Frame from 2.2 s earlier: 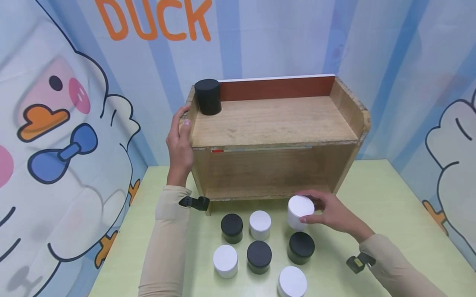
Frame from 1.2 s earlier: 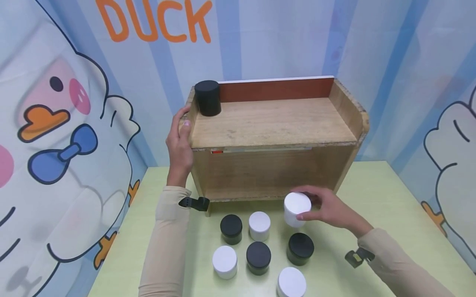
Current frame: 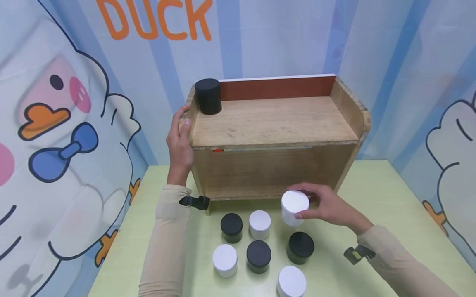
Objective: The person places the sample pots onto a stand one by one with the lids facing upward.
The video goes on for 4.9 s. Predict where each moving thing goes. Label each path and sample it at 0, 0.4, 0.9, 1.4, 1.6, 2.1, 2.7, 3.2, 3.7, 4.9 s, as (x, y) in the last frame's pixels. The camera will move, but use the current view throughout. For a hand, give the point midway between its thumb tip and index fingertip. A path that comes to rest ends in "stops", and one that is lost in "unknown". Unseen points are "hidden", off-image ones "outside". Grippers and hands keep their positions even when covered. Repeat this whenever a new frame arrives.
white sample pot: (295, 208) (294, 208) (294, 208) (293, 208) (293, 207) (290, 206) (288, 204) (285, 201) (284, 197) (281, 190)

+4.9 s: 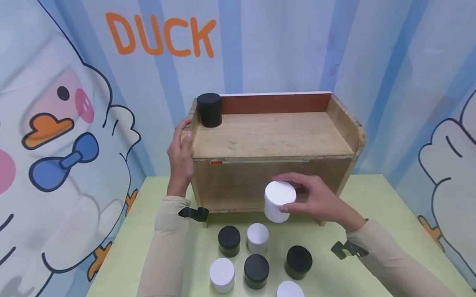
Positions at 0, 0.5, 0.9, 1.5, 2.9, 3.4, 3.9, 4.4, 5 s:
white sample pot: (280, 201) (277, 196) (275, 194) (272, 189) (265, 174) (262, 167) (258, 159) (254, 153) (249, 147)
right hand: (273, 191) (271, 187) (270, 183) (267, 180) (259, 165) (257, 159) (253, 151) (251, 143) (244, 139)

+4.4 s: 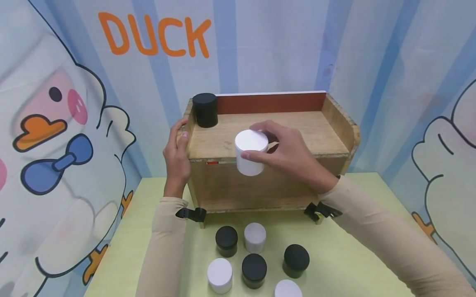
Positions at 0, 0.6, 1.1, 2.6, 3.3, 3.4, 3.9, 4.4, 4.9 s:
white sample pot: (251, 153) (245, 147) (237, 141) (215, 125) (205, 122) stops
right hand: (247, 143) (240, 138) (233, 134) (213, 117) (205, 114) stops

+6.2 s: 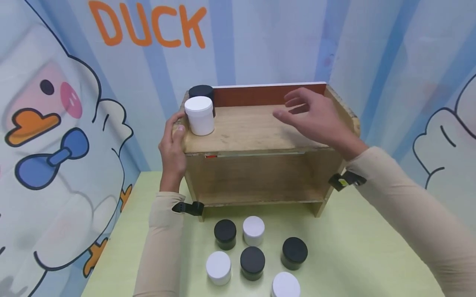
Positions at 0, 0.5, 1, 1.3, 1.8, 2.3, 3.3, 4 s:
right hand: (275, 111) (294, 139) (296, 177) (294, 189) (289, 204) (283, 220) (285, 240) (286, 245)

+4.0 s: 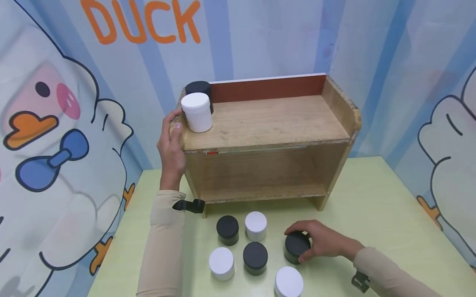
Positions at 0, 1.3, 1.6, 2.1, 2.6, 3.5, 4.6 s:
black sample pot: (297, 247) (293, 236) (292, 225) (285, 216) (279, 203) (262, 171) (242, 117)
right hand: (288, 240) (283, 226) (283, 215) (277, 205) (271, 193) (256, 161) (235, 108)

